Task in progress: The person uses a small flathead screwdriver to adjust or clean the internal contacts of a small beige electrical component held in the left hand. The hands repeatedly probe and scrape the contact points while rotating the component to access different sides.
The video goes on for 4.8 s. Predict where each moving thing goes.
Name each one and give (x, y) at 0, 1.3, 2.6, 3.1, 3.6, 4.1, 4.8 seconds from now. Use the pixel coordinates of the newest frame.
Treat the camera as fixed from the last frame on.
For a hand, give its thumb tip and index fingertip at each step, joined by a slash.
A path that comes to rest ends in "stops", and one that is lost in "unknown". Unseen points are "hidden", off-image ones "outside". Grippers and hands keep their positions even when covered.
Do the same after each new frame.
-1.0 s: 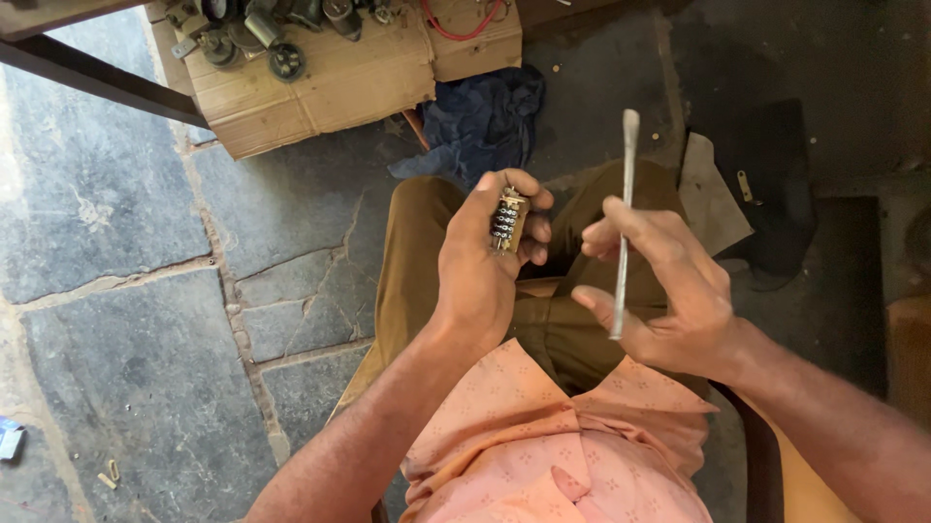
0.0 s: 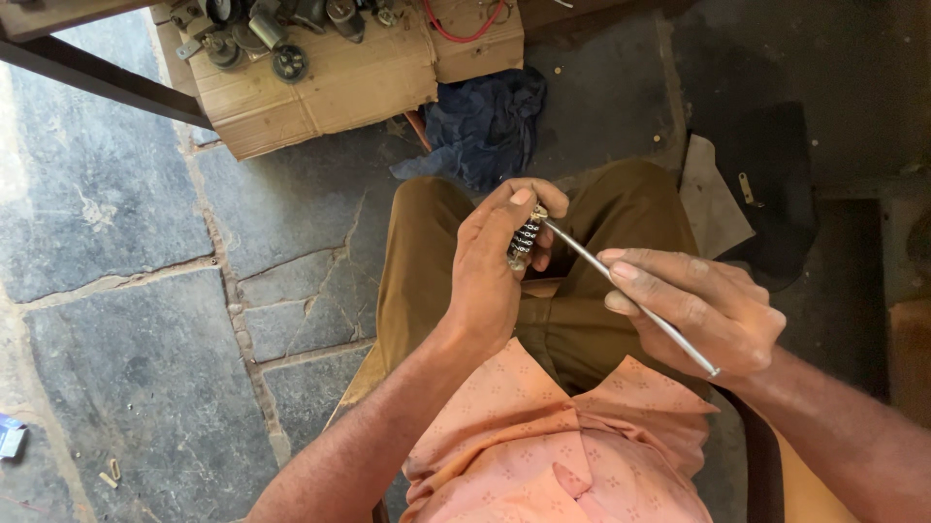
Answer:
small beige mechanical counter with black number wheels: (525, 237) (525, 232) (545, 236) (557, 231) (545, 243) (526, 238) (506, 238)
thin metal flathead screwdriver: (630, 296) (632, 299) (642, 311) (647, 310) (611, 310) (642, 332) (694, 237)
left hand: (522, 192)/(556, 210) (504, 182)/(555, 206) (536, 200)/(569, 215) (548, 204)/(573, 220) (541, 201)/(566, 241) (497, 175)/(559, 226) (497, 179)/(532, 215)
right hand: (601, 290)/(617, 266) (614, 286)/(621, 273) (606, 287)/(612, 271) (610, 275)/(611, 251) (597, 278)/(593, 255) (614, 300)/(613, 264) (640, 272)/(643, 244)

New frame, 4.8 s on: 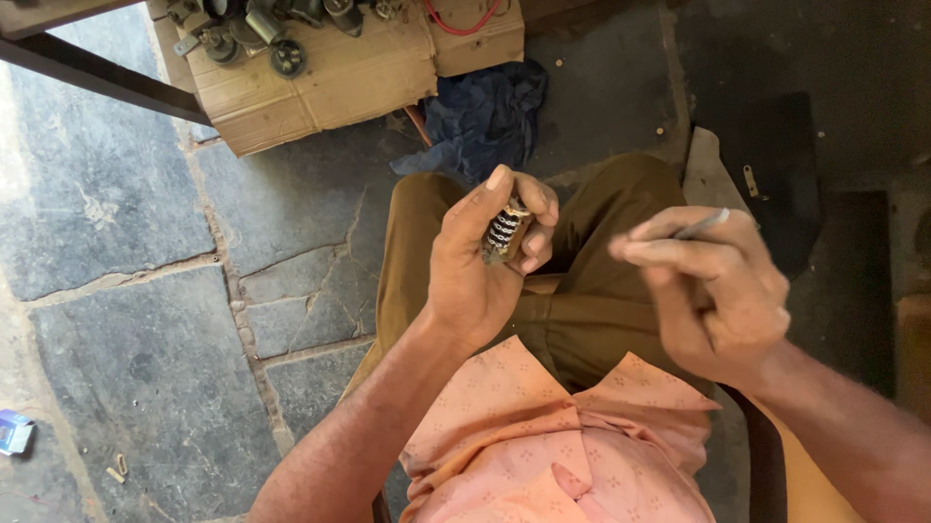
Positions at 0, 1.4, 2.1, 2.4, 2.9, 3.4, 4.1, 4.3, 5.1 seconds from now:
small beige mechanical counter with black number wheels: (503, 232) (563, 222) (601, 244) (584, 225) (593, 231) (596, 237) (577, 231) (592, 242) (612, 233)
thin metal flathead screwdriver: (694, 230) (625, 220) (681, 204) (667, 191) (643, 210) (645, 213) (653, 225) (652, 223) (673, 237)
left hand: (493, 173)/(529, 209) (604, 247)/(572, 168) (625, 287)/(611, 196) (618, 264)/(586, 185) (624, 274)/(585, 178) (616, 269)/(601, 204) (620, 272)/(569, 196) (630, 285)/(590, 204) (590, 234)/(598, 211)
right hand: (639, 265)/(642, 237) (616, 226)/(619, 213) (637, 224)/(631, 226) (668, 205)/(626, 210) (642, 222)/(643, 201) (653, 224)/(649, 209) (625, 244)/(610, 238) (620, 249)/(606, 242) (614, 250)/(628, 230)

